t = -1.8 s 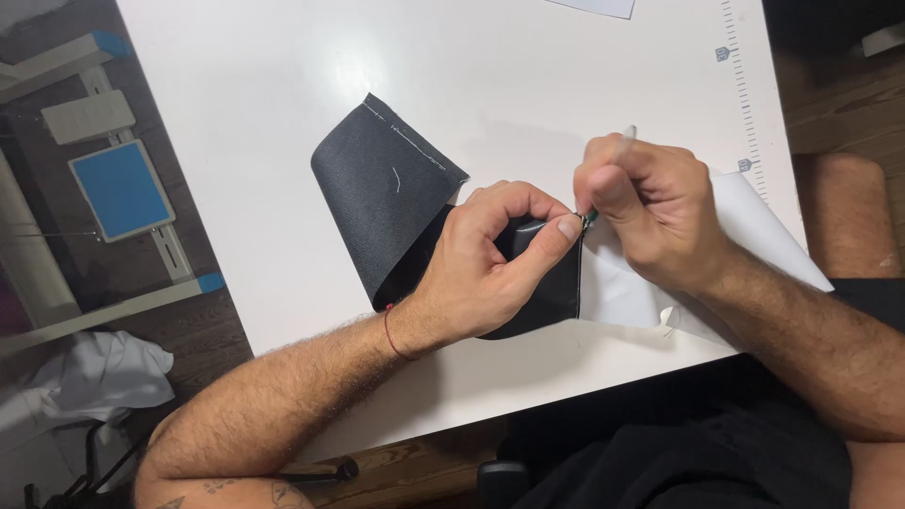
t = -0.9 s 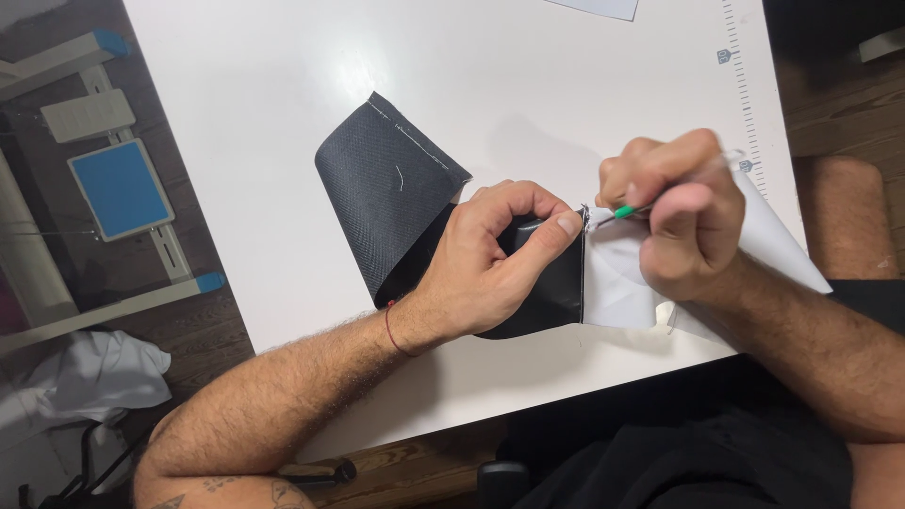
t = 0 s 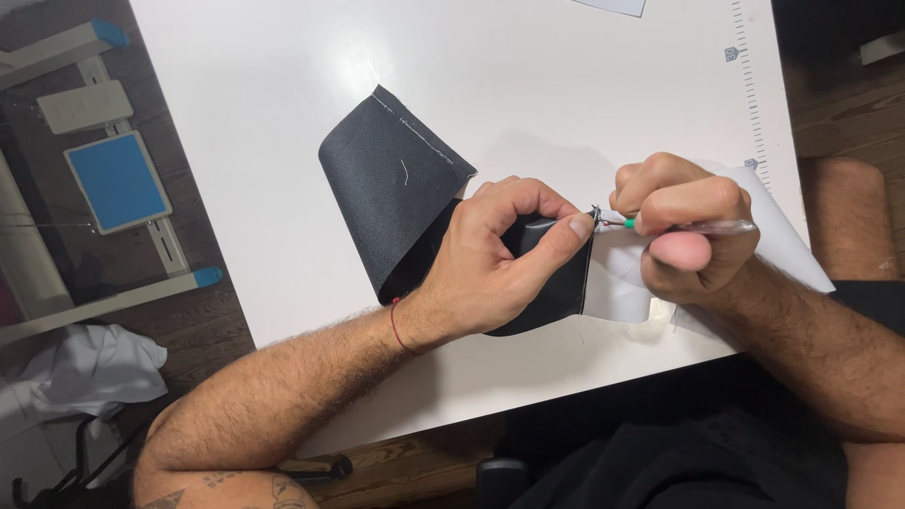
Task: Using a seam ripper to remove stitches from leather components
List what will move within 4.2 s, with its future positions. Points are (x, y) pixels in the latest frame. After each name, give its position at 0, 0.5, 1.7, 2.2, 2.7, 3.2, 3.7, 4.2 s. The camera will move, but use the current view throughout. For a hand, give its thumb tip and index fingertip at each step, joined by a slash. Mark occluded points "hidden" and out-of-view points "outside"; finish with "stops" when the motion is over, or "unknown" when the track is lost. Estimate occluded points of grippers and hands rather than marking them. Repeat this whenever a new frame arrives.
green and clear seam ripper: (667, 225) (630, 222) (622, 224) (668, 204) (658, 215) (679, 207) (663, 217) (673, 197)
left hand: (583, 222)/(578, 233) (578, 223)/(567, 231) (583, 223)/(566, 228) (575, 210)/(578, 219) (577, 213)/(575, 224) (574, 217)/(575, 224) (603, 243)/(560, 227) (562, 220)/(573, 214)
right hand: (678, 250)/(651, 236) (621, 239)/(593, 226) (607, 237)/(595, 226) (676, 219)/(658, 195) (658, 231)/(644, 201) (672, 230)/(668, 188) (678, 242)/(655, 205) (688, 215)/(662, 188)

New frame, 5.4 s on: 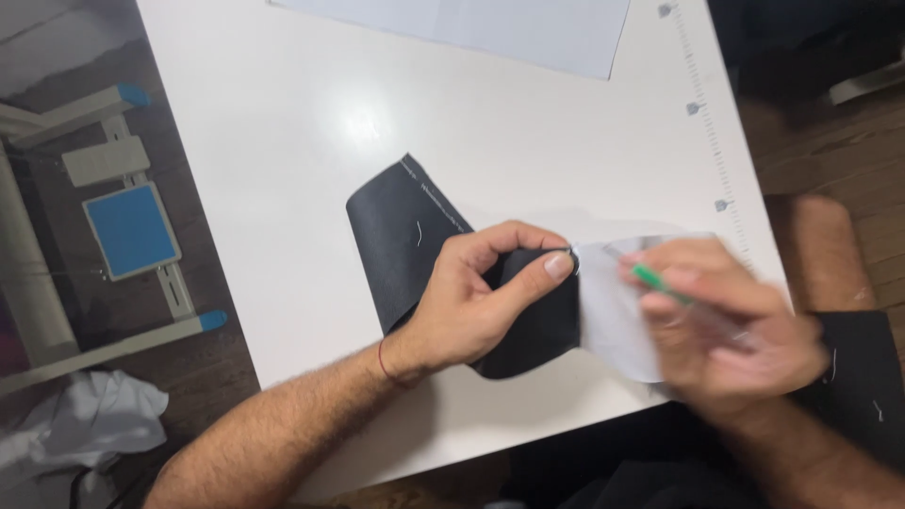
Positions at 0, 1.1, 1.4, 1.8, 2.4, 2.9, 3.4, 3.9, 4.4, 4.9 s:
green and clear seam ripper: (676, 293) (621, 298) (610, 294) (601, 288) (608, 292) (603, 282) (601, 279) (603, 281) (611, 295) (606, 296)
left hand: (563, 263)/(568, 255) (565, 264)/(568, 257) (561, 263)/(566, 256) (559, 247)/(569, 250) (556, 268)/(567, 271) (555, 264)/(566, 267) (554, 263)/(566, 267) (555, 265)/(565, 265) (563, 277)/(572, 276) (567, 277)/(573, 278)
right hand: (647, 308)/(664, 277) (594, 293)/(617, 288) (591, 292)/(607, 291) (582, 288)/(597, 291) (608, 313)/(624, 302) (604, 295)/(625, 288) (604, 293)/(621, 285) (607, 295)/(622, 288) (606, 296)/(612, 285) (600, 297)/(600, 280)

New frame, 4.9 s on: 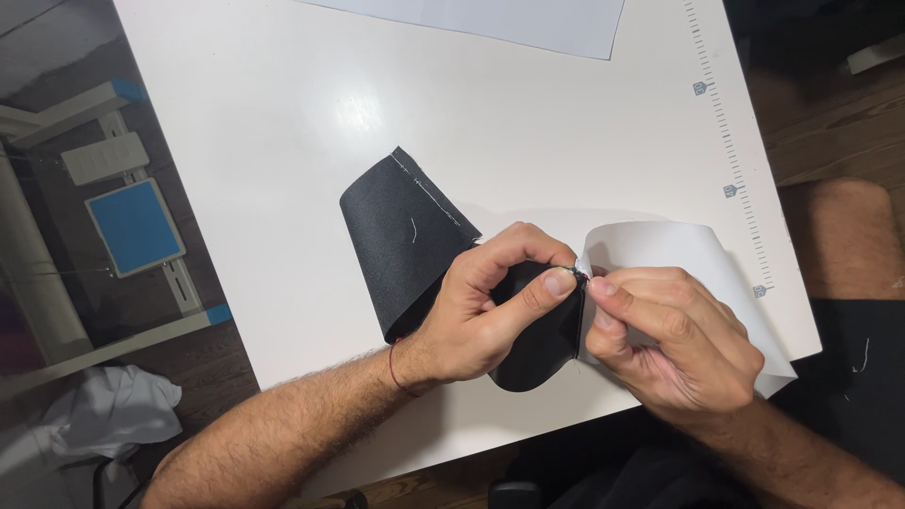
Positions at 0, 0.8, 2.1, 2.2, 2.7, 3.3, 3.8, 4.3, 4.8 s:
green and clear seam ripper: (605, 297) (601, 303) (645, 246) (649, 246) (658, 214) (606, 239) (595, 241) (586, 296) (580, 281)
stitched black and white leather strip: (583, 315) (572, 331) (575, 331) (572, 331) (548, 303) (583, 370) (584, 377) (591, 398) (584, 389)
left hand: (563, 278)/(571, 277) (558, 281)/(565, 288) (565, 284)/(575, 282) (564, 284)/(569, 278) (514, 270)/(545, 246) (547, 342)/(566, 300) (535, 347)/(553, 347) (558, 381)/(558, 370) (550, 382)/(557, 370)
right hand: (599, 298)/(599, 281) (607, 309)/(599, 297) (600, 259)/(576, 226) (594, 252)/(591, 262) (639, 226)/(626, 186) (625, 224)/(582, 222) (605, 222)/(581, 234) (589, 287)/(565, 294) (579, 271)/(571, 283)

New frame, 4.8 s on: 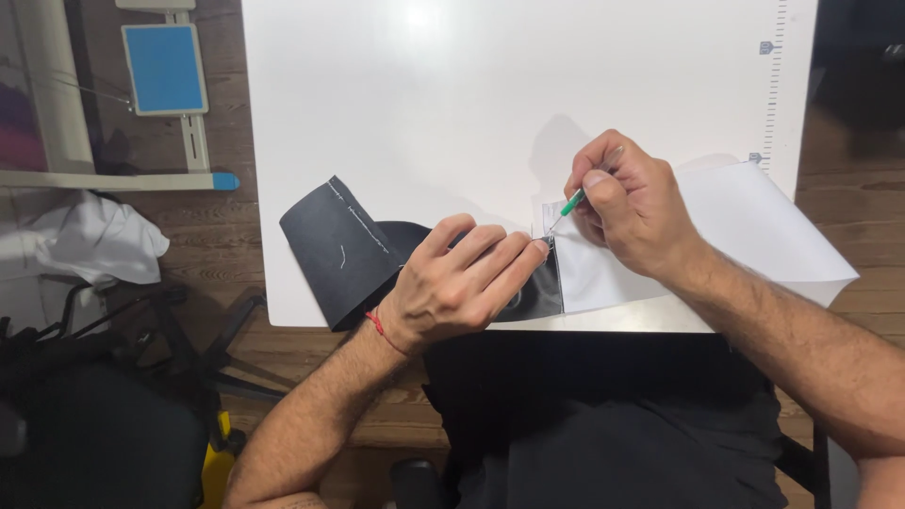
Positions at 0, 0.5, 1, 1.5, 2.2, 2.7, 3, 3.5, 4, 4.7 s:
green and clear seam ripper: (584, 191) (584, 190) (581, 199) (575, 192) (572, 202) (608, 157) (625, 137) (602, 161) (592, 169) (600, 146)
stitched black and white leather strip: (557, 266) (563, 273) (569, 279) (569, 276) (568, 280) (569, 263) (568, 233) (573, 233) (568, 231) (561, 234)
left hand: (529, 249)/(539, 246) (532, 256)/(544, 250) (537, 251)/(547, 248) (533, 245)/(540, 249) (536, 258)/(543, 256) (554, 241)/(548, 224) (542, 206)/(560, 210) (554, 210)/(563, 215) (547, 208)/(554, 213) (539, 208)/(547, 209)
right hand: (587, 178)/(574, 194) (594, 168)/(575, 188) (585, 173)/(571, 198) (583, 162)/(565, 192) (574, 176)/(559, 202) (612, 126)/(596, 150) (638, 109)/(612, 126) (612, 134)/(590, 152) (596, 146)/(584, 163) (612, 115)/(589, 139)

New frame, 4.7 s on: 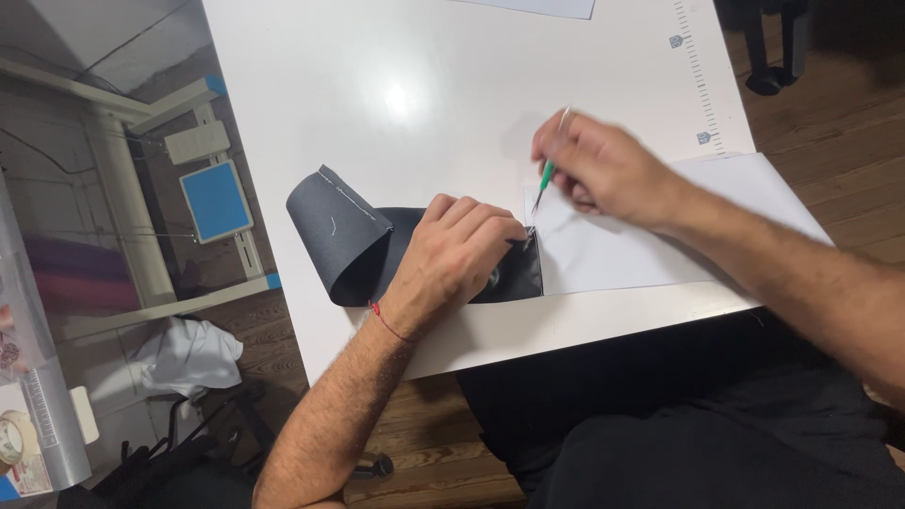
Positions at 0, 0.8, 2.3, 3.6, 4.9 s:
green and clear seam ripper: (550, 164) (538, 173) (541, 141) (612, 279) hidden
stitched black and white leather strip: (539, 252) (536, 248) (533, 250) (547, 280) (641, 281)
left hand: (513, 233)/(519, 233) (516, 238)/(517, 240) (518, 239)/(517, 242) (552, 318)/(547, 317) (609, 266)/(528, 248)
right hand: (548, 136)/(540, 161) (513, 156)/(534, 182) (528, 121)/(529, 123) (627, 274)/(604, 266) (739, 124)/(730, 124)

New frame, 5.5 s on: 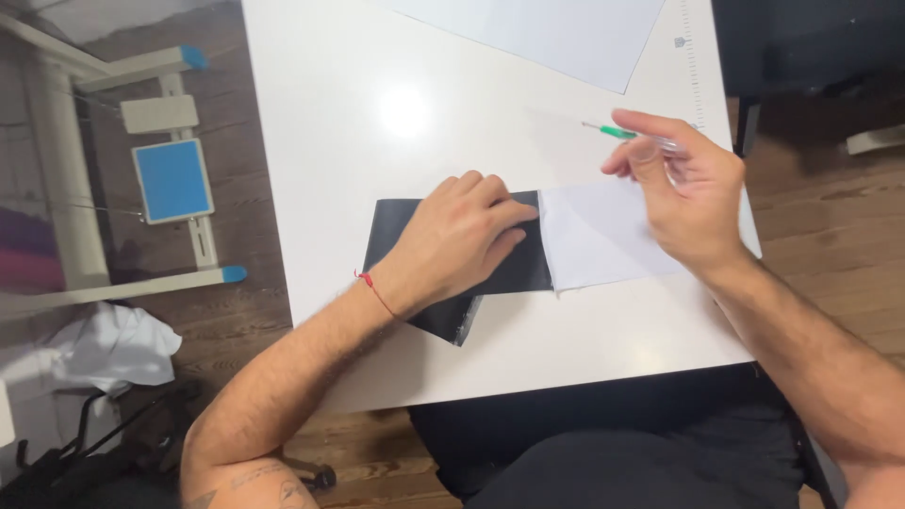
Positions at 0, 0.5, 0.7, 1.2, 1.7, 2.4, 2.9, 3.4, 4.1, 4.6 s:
green and clear seam ripper: (632, 139) (621, 157) (618, 198) (584, 245) (611, 233) (640, 210) (607, 133) (569, 198) (575, 235) (569, 231)
stitched black and white leather strip: (544, 240) (542, 218) (546, 218) (557, 207) (575, 197) (532, 190) (525, 195) stops
left hand: (519, 231)/(528, 217) (511, 251)/(552, 193) (523, 266)/(559, 197) (530, 240)/(543, 183) (542, 192)/(544, 197) (527, 218)/(554, 184) (510, 287)/(532, 207) (517, 313)/(531, 197) (517, 317)/(537, 203) (518, 319)/(538, 204)
right hand: (632, 143)/(616, 120) (625, 157)/(617, 139) (605, 202)/(622, 180) (581, 252)/(580, 239) (612, 234)/(603, 203) (640, 213)/(631, 188) (610, 131)/(606, 124) (561, 208)/(569, 183) (573, 240)/(578, 222) (564, 233)/(569, 219)

